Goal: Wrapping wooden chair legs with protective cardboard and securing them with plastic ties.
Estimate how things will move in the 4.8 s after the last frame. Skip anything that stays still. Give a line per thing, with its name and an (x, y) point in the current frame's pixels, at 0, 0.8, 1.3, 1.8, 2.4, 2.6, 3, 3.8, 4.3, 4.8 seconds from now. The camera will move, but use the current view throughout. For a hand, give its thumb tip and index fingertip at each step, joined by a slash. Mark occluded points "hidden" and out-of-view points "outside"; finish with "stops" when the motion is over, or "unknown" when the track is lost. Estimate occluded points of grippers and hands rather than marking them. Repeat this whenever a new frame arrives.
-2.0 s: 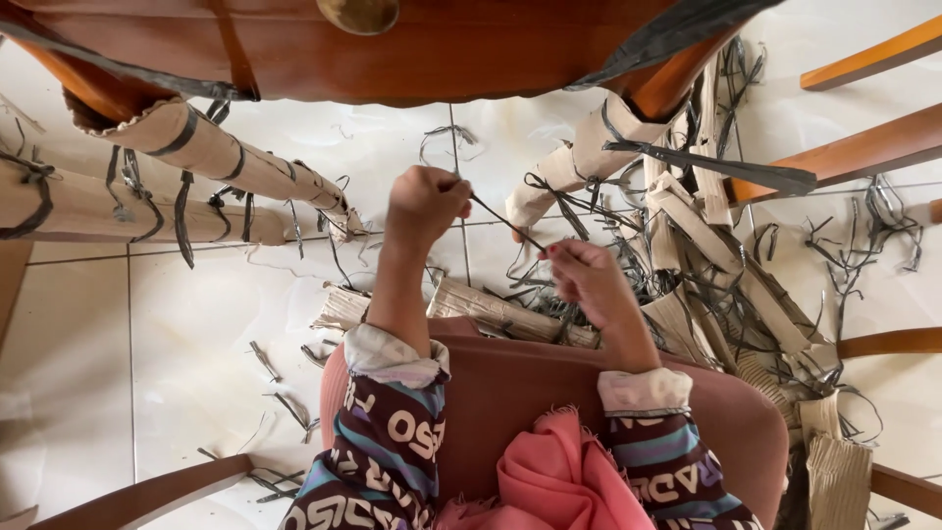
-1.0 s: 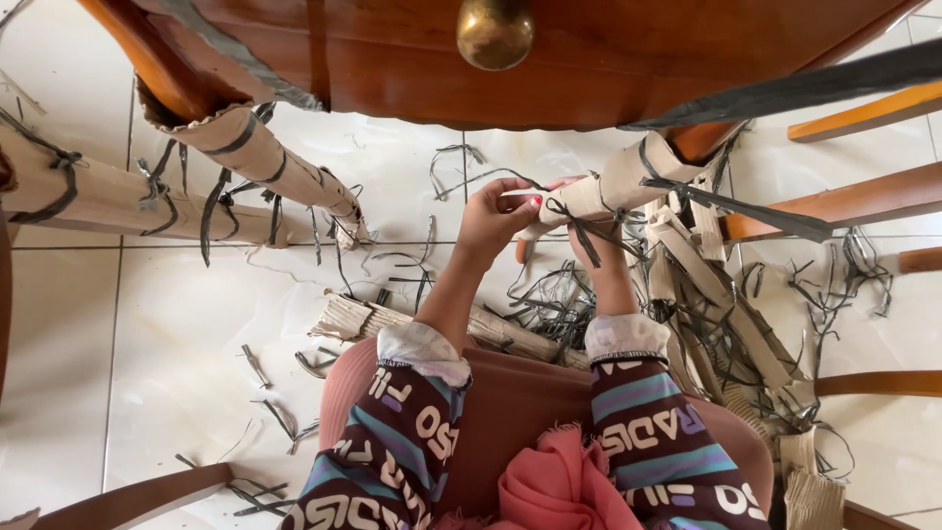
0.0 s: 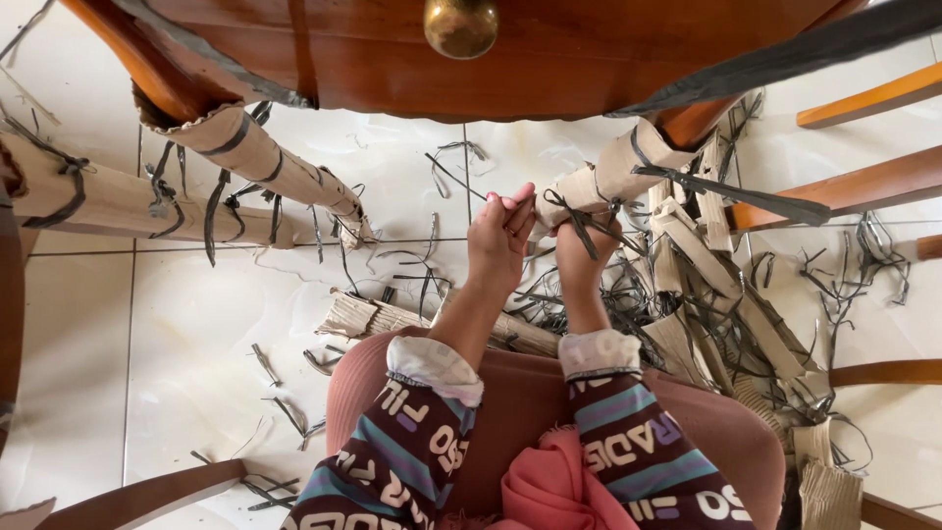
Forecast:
thin black plastic tie: (527, 213) (537, 219) (541, 230) (562, 235) (561, 236) (559, 236) (551, 230) (548, 225) (556, 230) (540, 222)
left hand: (492, 194)/(513, 206) (498, 188)/(517, 204) (541, 225)/(543, 235) (559, 228)/(557, 227) (560, 238)/(557, 232) (558, 241)/(557, 233) (545, 234)/(546, 232) (546, 243)/(531, 225) (554, 229)/(552, 230) (500, 188)/(500, 190)
right hand: (576, 217)/(572, 203) (548, 245)/(550, 218) (550, 247)/(547, 230) (570, 257)/(572, 248) (571, 242)/(577, 240) (566, 240)/(564, 242) (545, 233)/(552, 229) (555, 238)/(559, 227) (548, 242)/(547, 236) (546, 258)/(548, 267)

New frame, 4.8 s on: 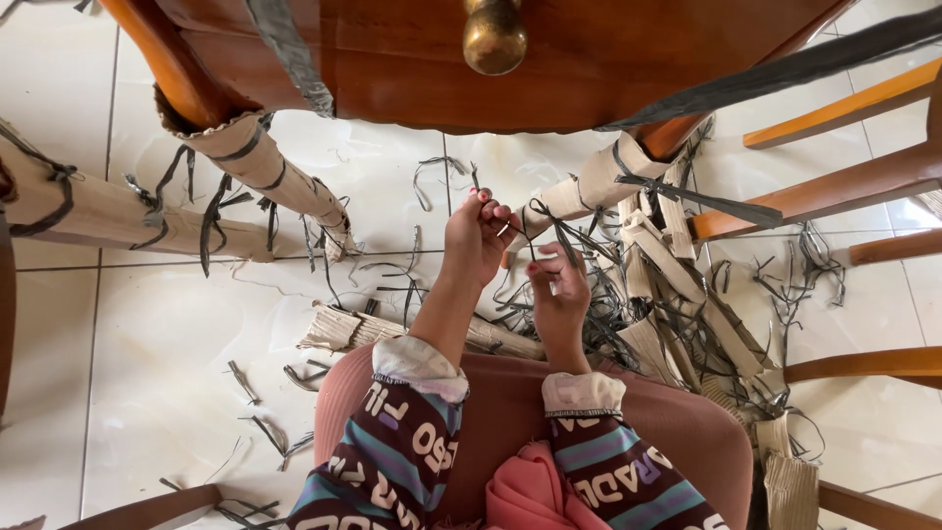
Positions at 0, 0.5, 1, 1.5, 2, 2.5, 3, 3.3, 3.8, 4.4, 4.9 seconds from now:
thin black plastic tie: (523, 231) (526, 230) (528, 230) (541, 241) (531, 252) (534, 250) (530, 246) (530, 246) (523, 244) (527, 243) (531, 241)
left hand: (483, 199)/(484, 201) (475, 198)/(471, 198) (525, 210)/(514, 219) (534, 238)/(533, 238) (540, 242)/(536, 234) (537, 248)/(535, 241) (532, 248)/(533, 241) (532, 251)/(528, 242) (527, 244)/(525, 239) stops
right hand: (529, 265)/(531, 273) (552, 251)/(554, 262) (542, 245)/(548, 249) (546, 259)/(549, 267) (519, 271)/(522, 275) (553, 272)/(558, 256) (537, 243)/(554, 242) (533, 246)/(538, 245) (511, 249)/(522, 244) (534, 255)/(531, 252) (528, 250)/(545, 243)

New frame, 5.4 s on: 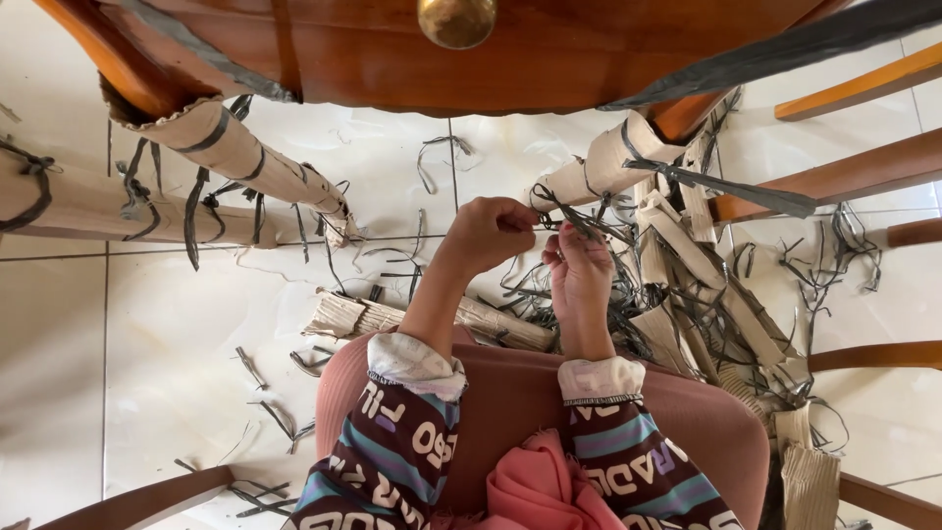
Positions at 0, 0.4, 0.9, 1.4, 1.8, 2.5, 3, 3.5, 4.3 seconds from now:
thin black plastic tie: (548, 224) (547, 229) (538, 212) (543, 210) (531, 213) (536, 210) (528, 211) (523, 200) (522, 252)
left hand: (531, 242)/(533, 226) (539, 227)/(536, 226) (510, 199)/(514, 206) (520, 190)/(528, 199) (491, 199)/(515, 189) (503, 203)/(512, 199) (512, 193)/(513, 203) (512, 172)/(522, 169) (512, 278)/(505, 276)
right hand: (566, 226)/(569, 236) (558, 228)/(555, 237) (574, 222)/(574, 233) (568, 216)/(567, 222) (544, 282)/(546, 280) (575, 245)/(569, 248) (557, 215)/(564, 208) (559, 235)/(564, 229) (536, 254)/(528, 255)

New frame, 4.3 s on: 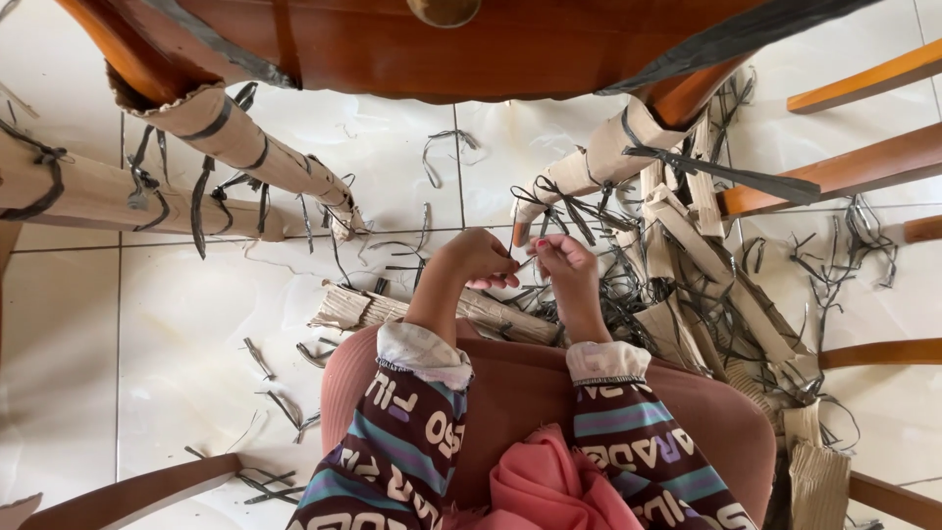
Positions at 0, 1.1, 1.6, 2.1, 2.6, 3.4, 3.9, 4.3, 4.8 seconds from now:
thin black plastic tie: (527, 243) (523, 222) (526, 227) (513, 221) (531, 214) (535, 211) (536, 218) (526, 224) (526, 222)
left hand: (517, 269)/(511, 268) (515, 226)/(501, 211) (509, 238)/(513, 229) (500, 189)/(510, 206) (471, 178)/(484, 187) (525, 220)/(521, 215) (529, 223)/(532, 223) stops
right hand: (541, 244)/(533, 246) (516, 239)/(522, 237) (519, 232)/(523, 229) (508, 257)/(511, 266) (546, 242)/(549, 245) (546, 231)/(553, 233) (547, 251)/(551, 264) (510, 256)/(507, 254) (529, 227)/(521, 227)

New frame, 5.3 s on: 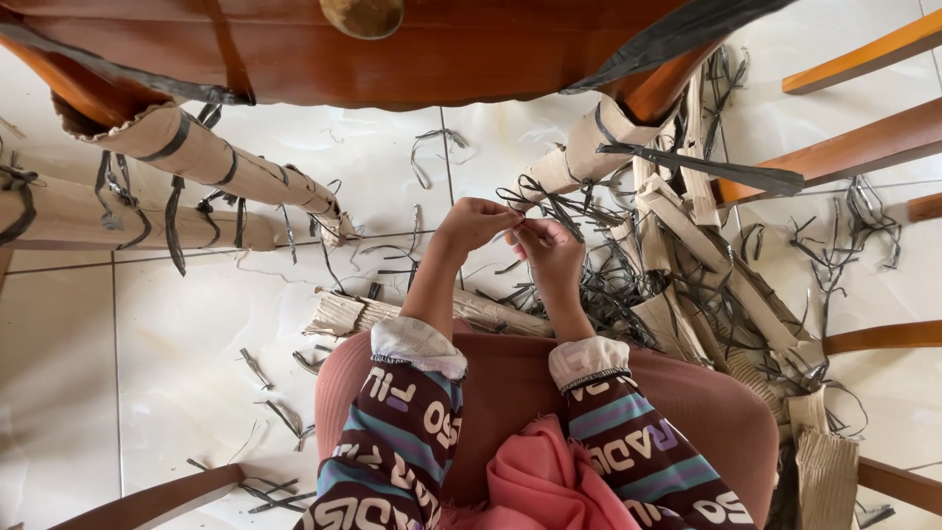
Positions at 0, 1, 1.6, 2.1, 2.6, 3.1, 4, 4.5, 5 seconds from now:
cardboard-wrapped wooden side table with brass knob: (390, 56) (390, 56) (390, 56) (390, 56) (390, 56) (390, 56) (436, 10) outside outside
left hand: (516, 221)/(516, 221) (513, 226)/(508, 214) (507, 228)/(516, 219) (500, 211)/(498, 214) (505, 211)/(500, 210) (285, 187)/(182, 221) (275, 140)/(272, 146) (247, 102)/(252, 113) (239, 54)/(221, 48)
right hand: (510, 226)/(515, 227) (525, 224)/(532, 220) (523, 228)/(529, 222) (552, 222)/(545, 236) (562, 229)/(574, 235) (541, 216)/(626, 203) (530, 166)/(547, 145) (505, 101)/(521, 78) (497, 48)/(509, 24)

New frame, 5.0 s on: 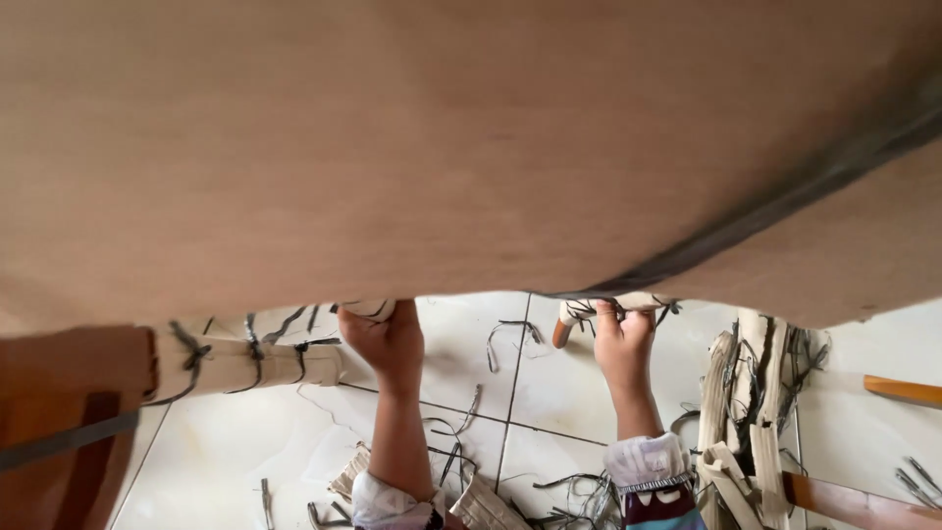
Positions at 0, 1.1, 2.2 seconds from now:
cardboard-wrapped wooden side table with brass knob: (508, 177) (539, 149) (545, 89)
left hand: (400, 278)/(390, 277) (405, 309)/(390, 306) (486, 249)/(414, 215)
right hand: (603, 298)/(619, 282) (613, 241)/(626, 224) (616, 200)/(626, 193)

